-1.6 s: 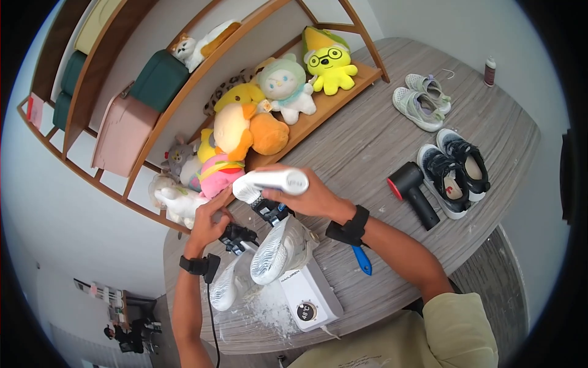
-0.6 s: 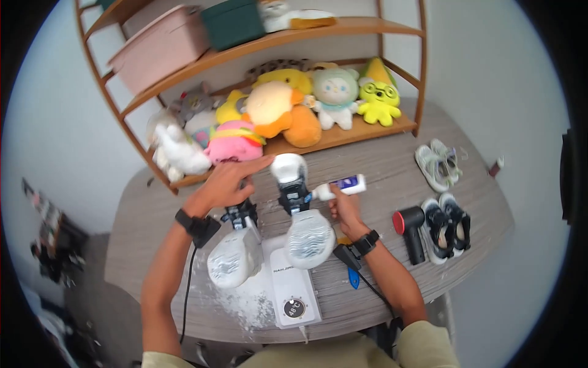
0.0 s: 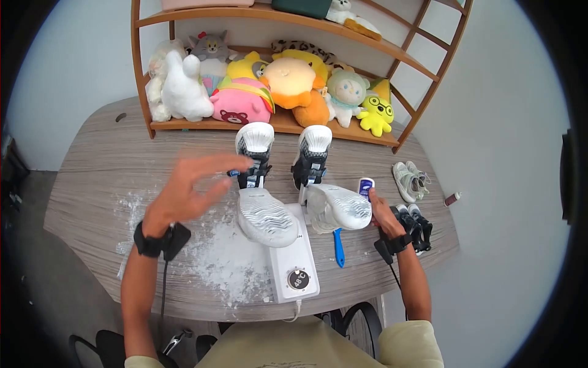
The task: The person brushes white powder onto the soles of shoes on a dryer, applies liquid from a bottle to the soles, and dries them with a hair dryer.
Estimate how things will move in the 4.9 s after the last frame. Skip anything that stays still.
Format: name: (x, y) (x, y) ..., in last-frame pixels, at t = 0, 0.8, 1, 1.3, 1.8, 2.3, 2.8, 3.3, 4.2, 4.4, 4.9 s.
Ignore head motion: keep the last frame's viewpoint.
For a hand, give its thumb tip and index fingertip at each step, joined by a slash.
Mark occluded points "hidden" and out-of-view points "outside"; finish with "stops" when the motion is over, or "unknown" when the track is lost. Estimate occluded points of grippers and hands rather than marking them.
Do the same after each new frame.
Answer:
white bottle with blue label: (366, 190) (355, 230) (353, 222) stops
black and red hair dryer: (388, 221) (388, 221) (388, 221) (388, 221) (388, 221) (388, 221) (388, 221) (389, 217) (413, 203) (394, 213) (385, 212)
left hand: (227, 186)/(248, 162) (257, 247)/(262, 227) (264, 251)/(269, 234) (290, 248)/(299, 231) (297, 240)/(297, 227) (274, 248)/(262, 229) (296, 242)/(291, 226) (293, 244)/(297, 230) (311, 252)/(330, 230) (352, 244)/(373, 217) (351, 240)/(365, 212)
right hand: (370, 187)/(361, 208) (361, 217)/(365, 221) (362, 215)/(367, 220) (354, 225)/(357, 226) (335, 250)/(344, 240) (334, 255)/(341, 242) (341, 245)/(348, 236) (382, 230)/(391, 231) (424, 218)/(401, 207) (409, 225)/(386, 221) (400, 220)/(379, 222)

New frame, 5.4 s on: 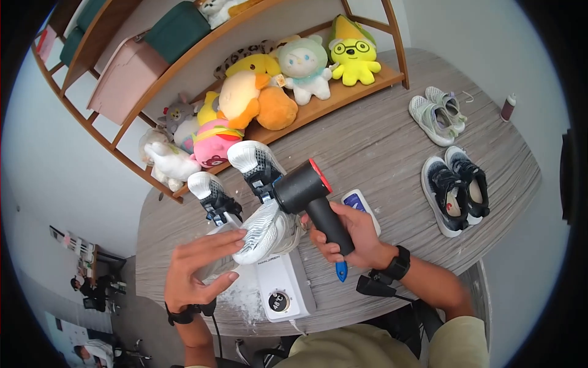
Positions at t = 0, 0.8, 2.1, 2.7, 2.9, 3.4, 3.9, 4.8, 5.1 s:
black and red hair dryer: (311, 198) (320, 203) (300, 272) (319, 216) (318, 205) (321, 205) (316, 206) (297, 284) (324, 240)
left hand: (236, 276)/(241, 245) (243, 280)/(236, 239) (236, 275)/(237, 240) (236, 276)/(237, 240) (237, 276)/(238, 240) (238, 277)/(239, 240) (238, 276)/(240, 242) (204, 270)/(224, 237) (209, 268)/(219, 239)
right hand: (332, 200)/(304, 221) (338, 200)/(318, 218) (323, 290)/(302, 274) (343, 220)/(313, 240) (335, 205)/(314, 223) (336, 205)/(318, 221) (337, 206)/(312, 226) (298, 305)/(293, 274) (338, 257)/(304, 253)

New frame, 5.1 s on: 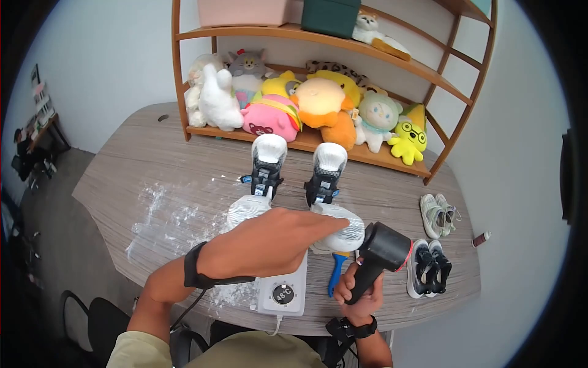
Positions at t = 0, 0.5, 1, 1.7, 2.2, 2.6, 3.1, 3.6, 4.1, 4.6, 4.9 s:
black and red hair dryer: (379, 256) (361, 278) (393, 193) (361, 187) (348, 201) (358, 191) (358, 191) (348, 200) (365, 186) (373, 173) (372, 170)
left hand: (298, 240)/(343, 220) (298, 241)/(347, 215) (302, 149)/(330, 135) (310, 162)/(337, 143) (305, 157)/(334, 143) (304, 158)/(336, 142) (302, 159)/(336, 143) (301, 160)/(336, 144) stops
right hand: (387, 270)/(357, 260) (359, 305)/(341, 276) (404, 202)/(384, 198) (368, 192)/(356, 193) (352, 203)/(344, 202) (363, 195)/(353, 195) (361, 195)/(353, 194) (351, 203)/(343, 202) (369, 189)/(360, 190) (381, 181)/(364, 185) (380, 181)/(363, 186)

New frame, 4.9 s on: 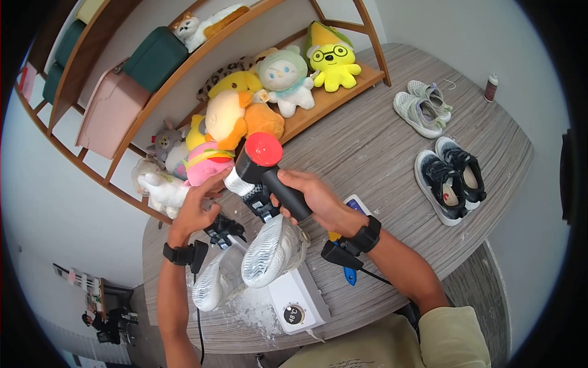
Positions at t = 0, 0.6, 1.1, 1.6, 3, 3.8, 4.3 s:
black and red hair dryer: (265, 168) (259, 172) (271, 163) (285, 167) (292, 173) (265, 165) (272, 163)
right hand: (281, 170)/(272, 188) (272, 181)/(268, 188) (282, 176)/(283, 173) (288, 192)/(299, 179) (293, 192)/(307, 196) (276, 193)/(280, 170) (281, 192)/(288, 174)

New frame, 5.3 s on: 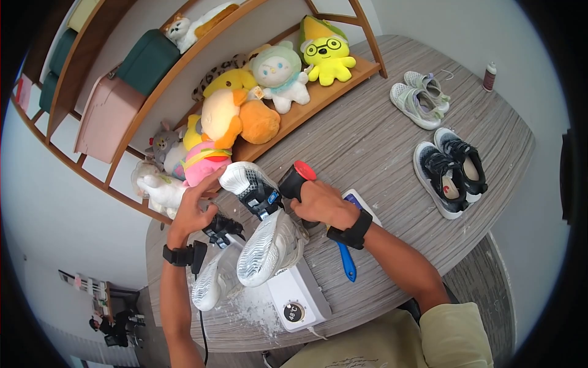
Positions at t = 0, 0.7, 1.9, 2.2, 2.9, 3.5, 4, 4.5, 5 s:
black and red hair dryer: (298, 182) (273, 160) (284, 170) (291, 180) (292, 181) (272, 161) (203, 172) (128, 235) (147, 249)
left hand: (209, 209)/(223, 167) (210, 208)/(223, 167) (210, 208)/(223, 167) (210, 208)/(223, 167) (209, 208)/(223, 167) (202, 211)/(210, 170) (160, 239)/(167, 228) (137, 260)/(149, 236) (148, 264)/(159, 249)
right hand: (293, 200)/(311, 206) (277, 185)/(290, 175) (284, 197)/(300, 196) (291, 207)/(308, 207) (290, 201)/(309, 205) (277, 183)/(288, 180) (225, 190)/(226, 185) (167, 285)/(140, 237) (201, 190)/(201, 182)

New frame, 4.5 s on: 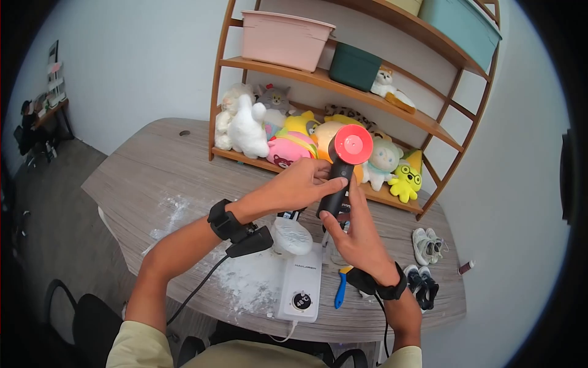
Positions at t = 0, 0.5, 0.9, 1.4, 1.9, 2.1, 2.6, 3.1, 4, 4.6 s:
black and red hair dryer: (345, 162) (263, 160) (279, 171) (270, 173) (265, 186) (264, 196) (264, 202) (263, 190) (293, 186) (267, 177)
left hand: (344, 182)/(344, 176) (253, 170)/(267, 171) (264, 175)/(277, 189) (259, 177)/(276, 187) (254, 190)/(271, 202) (254, 198)/(271, 209) (255, 205)/(270, 214) (253, 192)/(266, 202) (282, 192)/(281, 197) (254, 178)/(268, 194)
right hand: (326, 215)/(348, 172) (365, 187)/(359, 181) (334, 184)/(324, 164) (319, 184)/(311, 166) (319, 184)/(312, 166) (319, 183)/(313, 167) (320, 181)/(313, 167) (320, 183)/(313, 167) stops

